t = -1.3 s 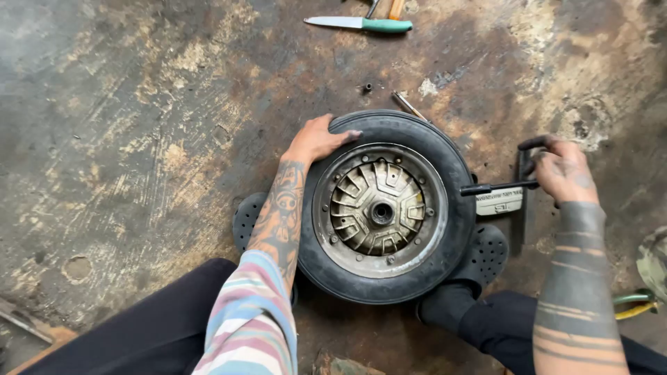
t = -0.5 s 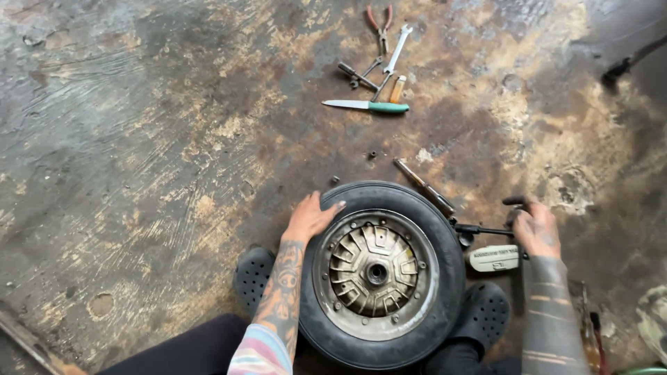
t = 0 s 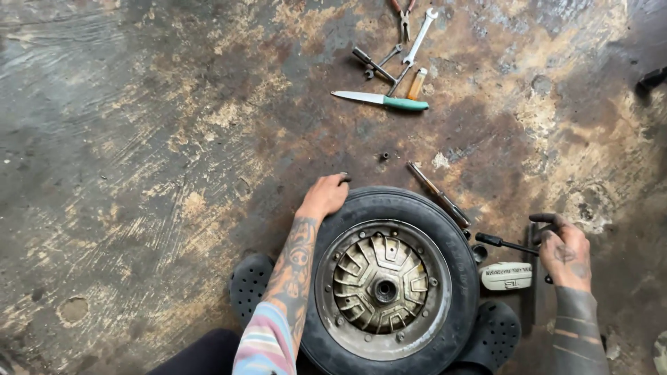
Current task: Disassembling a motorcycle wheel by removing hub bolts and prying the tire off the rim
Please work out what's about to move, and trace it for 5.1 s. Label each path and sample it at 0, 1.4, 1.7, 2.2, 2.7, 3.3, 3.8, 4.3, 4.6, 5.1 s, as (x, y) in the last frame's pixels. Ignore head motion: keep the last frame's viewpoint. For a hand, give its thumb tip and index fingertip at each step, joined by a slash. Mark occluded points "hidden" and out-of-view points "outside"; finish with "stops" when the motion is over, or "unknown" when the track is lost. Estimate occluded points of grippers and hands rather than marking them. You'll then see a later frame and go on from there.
black T-handle socket wrench: (517, 246) (470, 285) (458, 282) (451, 278) (453, 283) (470, 272) (507, 269) (516, 257) (509, 261) (497, 285)
left hand: (344, 185)/(348, 179) (337, 229)/(312, 208) (339, 228)/(312, 208) (336, 230)/(310, 208) (335, 230)/(309, 209) (441, 240)/(440, 226) (487, 218)/(478, 246) (500, 212)/(498, 231) (493, 233)/(486, 250) (496, 309)/(506, 321)
right hand: (554, 242)/(536, 221) (484, 286)/(483, 255) (475, 282)/(472, 255) (466, 279)/(477, 253) (468, 275)/(486, 247) (481, 271)/(482, 272) (567, 273)/(542, 275) unknown

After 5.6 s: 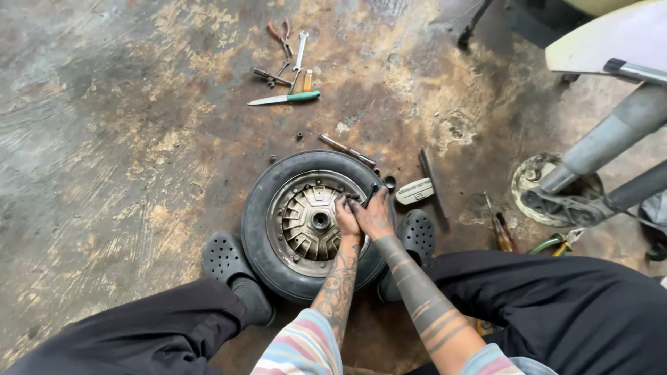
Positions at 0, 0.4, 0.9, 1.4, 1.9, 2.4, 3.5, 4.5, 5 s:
black T-handle socket wrench: (363, 202) (360, 195) (355, 201) (353, 206) (365, 204) (374, 205) (374, 214) (365, 212) (368, 216)
left hand: (347, 201)/(347, 194) (353, 213)/(356, 195) (355, 215)/(357, 204) (355, 214)/(354, 207) (359, 219)/(357, 206) (369, 218)/(360, 208) (373, 228)/(363, 213) (365, 221)/(361, 216) (364, 227)/(363, 215)
right hand: (352, 199)/(381, 186) (358, 204)/(373, 186) (365, 199)/(354, 191) (356, 207)/(358, 209) (374, 214)/(368, 194) (375, 192)/(382, 171) (369, 217)/(373, 201) (359, 212)/(380, 198) (375, 214)/(368, 216)

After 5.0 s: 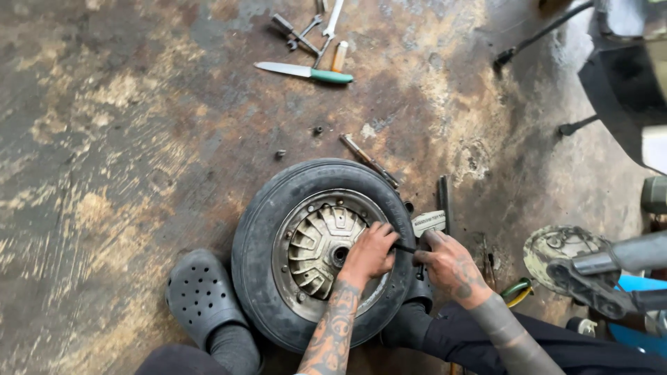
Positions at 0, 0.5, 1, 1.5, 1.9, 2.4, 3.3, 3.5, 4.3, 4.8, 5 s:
black T-handle socket wrench: (407, 249) (398, 247) (397, 245) (395, 240) (400, 239) (442, 227) (382, 299) (377, 298) (355, 261) (356, 271) (346, 280)
left hand: (392, 253)/(394, 241) (389, 251)/(386, 238) (390, 247)/(383, 236) (384, 249)/(385, 234) (379, 247)/(382, 235) (294, 180)/(286, 165) (292, 174)/(290, 165) (324, 189)/(320, 177) (356, 244)/(349, 240) (348, 256)/(350, 253) (341, 248)/(344, 268)
right hand: (426, 256)/(416, 255) (411, 250)/(421, 240) (409, 245)/(424, 236) (413, 256)/(407, 240) (430, 248)/(419, 241) (460, 236)/(451, 215) (390, 301)/(388, 272) (386, 311)/(374, 284) (360, 273)/(360, 260) (380, 268)/(369, 259) (377, 271)/(363, 264)

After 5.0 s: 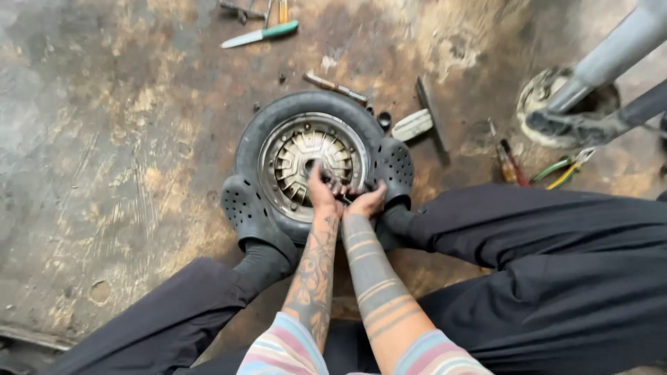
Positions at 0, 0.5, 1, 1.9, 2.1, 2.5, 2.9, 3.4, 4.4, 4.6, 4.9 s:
left hand: (322, 164)/(330, 180) (308, 173)/(318, 192) (303, 184)/(318, 197) (352, 177)/(356, 175) (348, 173)/(346, 171) (341, 211)/(344, 191) (348, 217)/(347, 205) (352, 211)/(346, 197) (352, 212)/(341, 202) (353, 212)/(340, 204) (347, 216)/(339, 209)
right hand: (384, 186)/(375, 185) (375, 174)/(366, 183) (334, 142)/(335, 151) (336, 202)/(356, 186) (346, 210)/(351, 185) (362, 205)/(348, 197) (358, 214)/(344, 219) (360, 208)/(353, 202) (349, 189)/(362, 177) (346, 204)/(365, 191) (345, 215)/(336, 206)

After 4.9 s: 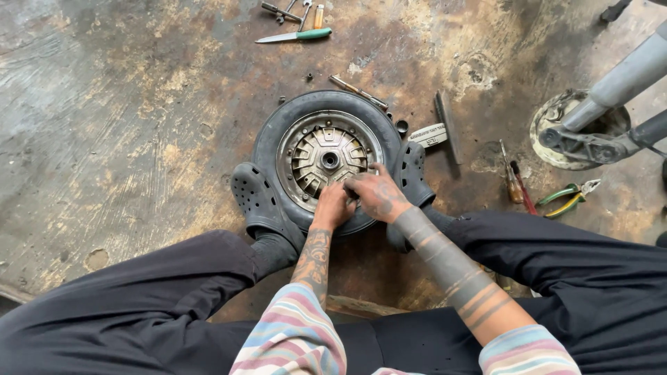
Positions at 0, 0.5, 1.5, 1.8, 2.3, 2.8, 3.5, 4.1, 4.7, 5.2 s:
black T-handle socket wrench: (351, 192) (355, 189) (357, 185) (360, 192) (356, 186) (349, 192) (343, 196) (373, 164) (369, 156) (336, 172)
left hand: (356, 204)/(349, 196) (360, 196)/(351, 194) (356, 199)/(350, 189) (355, 203)/(358, 191) (360, 200)/(356, 191) (354, 203)/(349, 185) (355, 196)/(353, 185) (358, 202)/(358, 197) (310, 163)/(312, 154) (297, 160)/(301, 149)
right hand: (354, 198)/(347, 188) (365, 192)/(371, 185) (355, 185)/(363, 166) (365, 184)/(350, 170) (355, 182)/(359, 178) (353, 193)/(357, 182) (350, 199)/(353, 190) (378, 172)/(376, 152) (381, 156)/(380, 149) (351, 175)/(349, 163)

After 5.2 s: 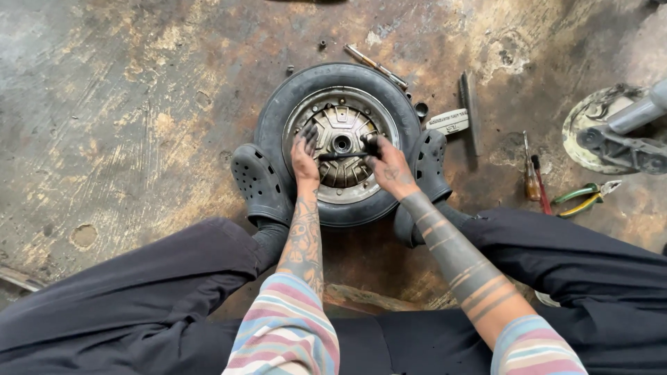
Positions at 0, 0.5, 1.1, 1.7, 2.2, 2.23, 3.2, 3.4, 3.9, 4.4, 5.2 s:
black T-handle socket wrench: (349, 155) (342, 137) (346, 131) (361, 118) (387, 115) (397, 114) (535, 100) (523, 102) (399, 171) (385, 158) (387, 177)
left hand: (303, 136)/(308, 123) (303, 140)/(311, 126) (305, 141)/(311, 128) (303, 142)/(309, 129) (316, 121)/(317, 108) (321, 115)/(325, 102) (438, 140)/(442, 112) (432, 148)/(433, 123) (355, 180)/(359, 178) (324, 153)/(329, 145) (346, 172)/(350, 168)
right hand: (365, 159)/(364, 145) (355, 137)/(354, 126) (363, 129)/(365, 119) (379, 121)/(379, 109) (417, 104)/(411, 93) (425, 102)/(418, 90) (606, 81)/(596, 55) (587, 85)/(577, 63) (414, 167)/(411, 149) (392, 168)/(388, 146) (396, 174)/(390, 161)

